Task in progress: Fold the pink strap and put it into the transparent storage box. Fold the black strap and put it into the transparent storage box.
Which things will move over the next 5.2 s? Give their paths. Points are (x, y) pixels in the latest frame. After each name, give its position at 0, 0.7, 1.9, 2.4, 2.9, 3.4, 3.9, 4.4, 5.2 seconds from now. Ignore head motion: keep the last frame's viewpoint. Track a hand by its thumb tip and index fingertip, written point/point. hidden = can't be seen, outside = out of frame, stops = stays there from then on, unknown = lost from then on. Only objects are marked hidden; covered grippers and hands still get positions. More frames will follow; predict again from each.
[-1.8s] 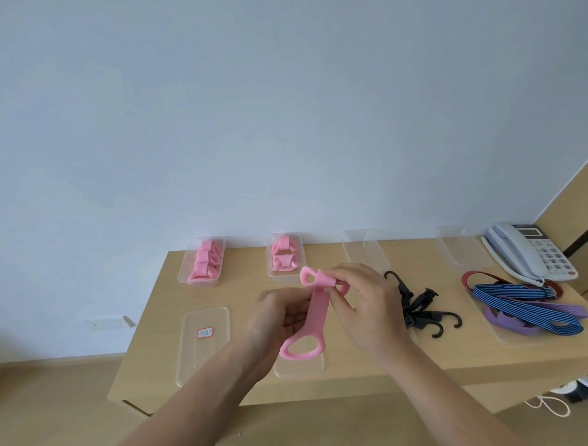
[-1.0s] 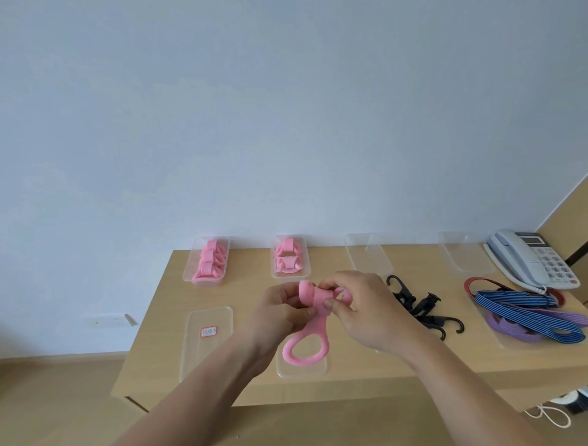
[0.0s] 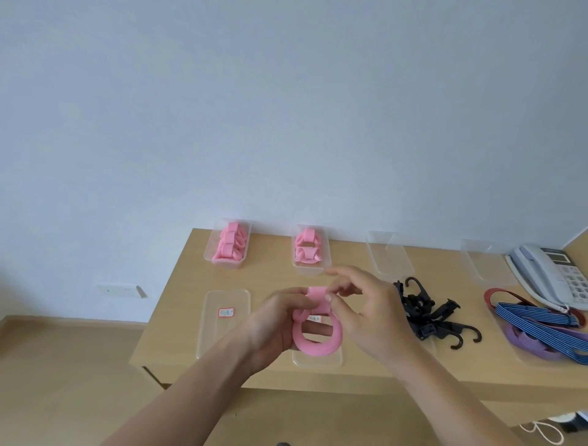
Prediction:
pink strap with ring handles: (317, 315) (295, 306) (306, 255) (312, 257) stops
black strap with hooks: (435, 328) (435, 328) (435, 328) (435, 328) (435, 328) (405, 334) (447, 291) (461, 251) (456, 246)
black strap with hooks: (420, 304) (420, 304) (420, 304) (420, 304) (420, 304) (420, 304) (474, 313) (445, 290) (445, 290)
left hand: (317, 308)/(335, 301) (301, 313)/(304, 294) (299, 268)/(293, 254) (308, 266)/(305, 254) (381, 325)/(381, 313) (414, 322)/(411, 311) (485, 312)/(465, 265) (553, 233)/(533, 221) (545, 250)/(527, 198)
right hand: (332, 294)/(321, 271) (301, 315)/(299, 290) (310, 258)/(306, 254) (333, 264)/(328, 259) (431, 333)/(433, 313) (430, 340)/(425, 322) (502, 268)/(504, 267) (555, 234)/(563, 234) (542, 211)/(526, 200)

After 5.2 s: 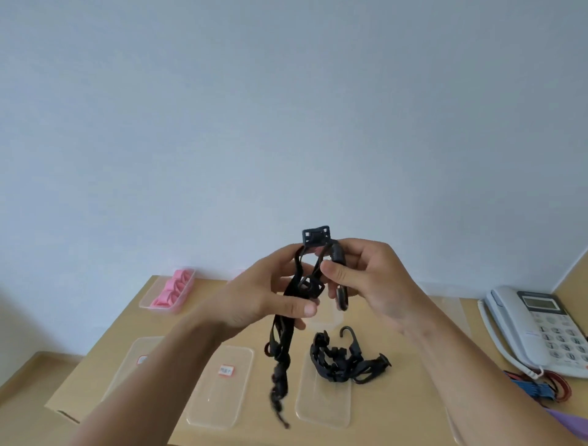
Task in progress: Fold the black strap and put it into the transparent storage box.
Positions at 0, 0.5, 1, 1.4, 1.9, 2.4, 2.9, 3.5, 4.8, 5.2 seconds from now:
black strap with hooks: (294, 299) (218, 274) (252, 219) (302, 227) (308, 231) (297, 242) (308, 253) (295, 244) (303, 267) (299, 245)
left hand: (318, 309)/(326, 251) (238, 255)/(247, 233) (264, 192)/(276, 191) (286, 167)/(316, 171) (307, 197)/(318, 165) (301, 210)/(309, 211) (295, 207)/(326, 226) (280, 202)/(295, 210) (299, 282)/(323, 275) (296, 248)/(315, 244)
right hand: (319, 266)/(316, 253) (268, 191)/(244, 205) (270, 140)/(270, 120) (326, 174)/(315, 161) (315, 184)/(325, 156) (311, 196)/(318, 162) (309, 227)/(303, 192) (282, 269)/(305, 231) (324, 257)/(326, 233) (327, 238)/(320, 221)

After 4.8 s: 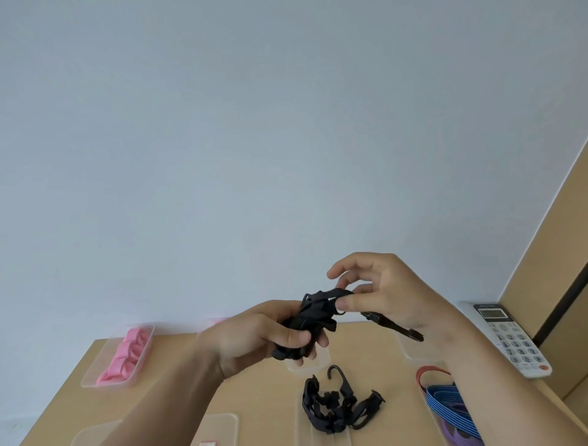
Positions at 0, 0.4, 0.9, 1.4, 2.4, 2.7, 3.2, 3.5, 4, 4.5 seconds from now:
black strap with hooks: (311, 319) (300, 294) (282, 312) (276, 368) (304, 329) (308, 337) stops
black strap with hooks: (335, 408) (335, 408) (335, 408) (335, 408) (335, 408) (335, 408) (265, 339) (239, 386) outside hidden
left hand: (312, 338)/(330, 324) (301, 299)/(317, 291) (281, 310)/(291, 299) (286, 394)/(287, 359) (292, 352)/(290, 356) (291, 365)/(290, 365) (286, 405)/(291, 390) (291, 406)/(293, 392) (342, 396)/(348, 391) (391, 367)/(404, 443)
right hand: (334, 306)/(331, 279) (326, 283)/(319, 266) (294, 331)/(275, 304) (264, 379)/(267, 376) (308, 334)/(310, 335) (320, 353)/(327, 354) (343, 409)/(332, 391) (348, 389)/(340, 370) (383, 352)/(376, 331) outside

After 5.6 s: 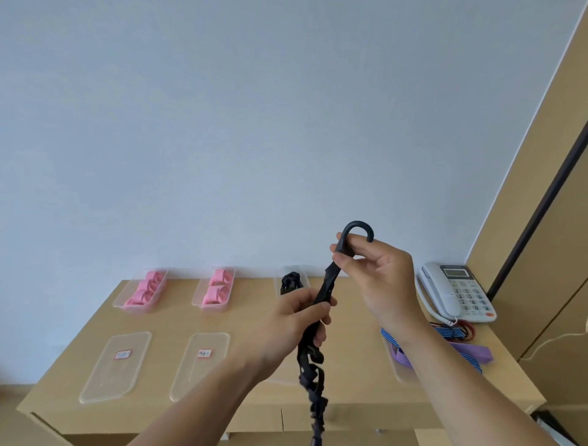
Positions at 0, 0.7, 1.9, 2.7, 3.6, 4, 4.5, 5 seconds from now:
black strap with hooks: (312, 336) (311, 344) (305, 343) (299, 336) (310, 326) (313, 324) (301, 332) (310, 324)
left hand: (325, 308)/(334, 308) (324, 290)/(339, 309) (307, 324)/(323, 333) (304, 300)/(322, 297) (304, 313)/(325, 317) (309, 299)/(331, 313) (304, 289)/(320, 302) (296, 292)/(329, 323)
right hand: (336, 255)/(334, 240) (344, 284)/(318, 273) (312, 281)/(318, 267) (298, 322)/(311, 285) (313, 293)/(323, 259) (311, 294)/(318, 267) (301, 318)/(306, 284) (299, 315)/(311, 292)

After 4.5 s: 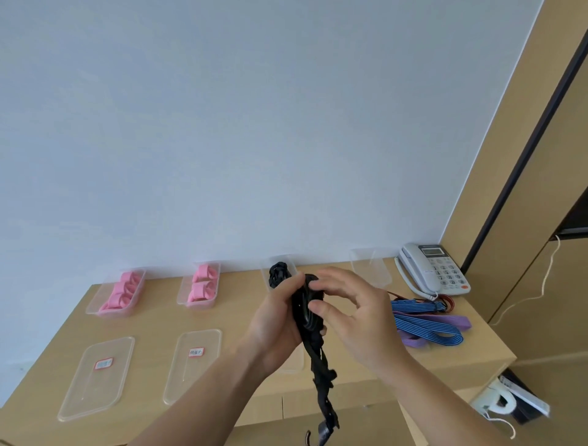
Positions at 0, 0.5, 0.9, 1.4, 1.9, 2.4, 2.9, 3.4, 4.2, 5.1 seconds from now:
black strap with hooks: (311, 317) (319, 308) (325, 301) (330, 293) (315, 313) (298, 307) (271, 296) (299, 329) (264, 312) (275, 293)
left hand: (309, 274)/(326, 286) (302, 278)/(335, 306) (318, 320)/(335, 327) (310, 327)/(324, 327) (297, 281)/(335, 301) (308, 279)/(306, 285) (293, 297)/(275, 284) (313, 366)/(308, 330) (267, 304)/(288, 284) (280, 283)/(292, 288)
right hand: (310, 303)/(315, 268) (310, 300)/(318, 276) (316, 290)/(326, 256) (328, 282)/(334, 250) (308, 301)/(302, 277) (282, 335)/(315, 275) (301, 344)/(294, 322) (312, 342)/(306, 308) (291, 302)/(286, 272) (270, 294)/(271, 277)

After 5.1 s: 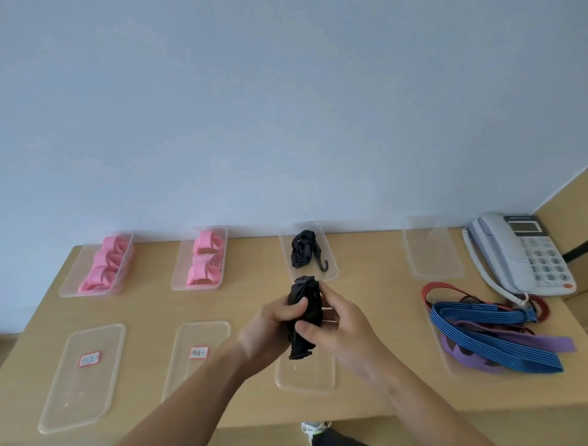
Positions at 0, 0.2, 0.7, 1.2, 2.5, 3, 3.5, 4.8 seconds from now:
black strap with hooks: (304, 315) (316, 286) (313, 238) (300, 251) (297, 252) (299, 250) (299, 254) (299, 259)
left hand: (312, 301)/(328, 300) (323, 278)/(329, 282) (285, 248)/(287, 252) (283, 271)/(289, 260) (279, 263)/(282, 256) (293, 247)/(282, 245) (295, 253)/(281, 250) (275, 311)/(275, 299)
right hand: (296, 324)/(298, 287) (303, 302)/(304, 272) (307, 246)/(301, 238) (297, 254)/(292, 249) (306, 278)/(303, 267) (312, 249)/(310, 234) (302, 254)/(305, 240) (298, 372)/(301, 327)

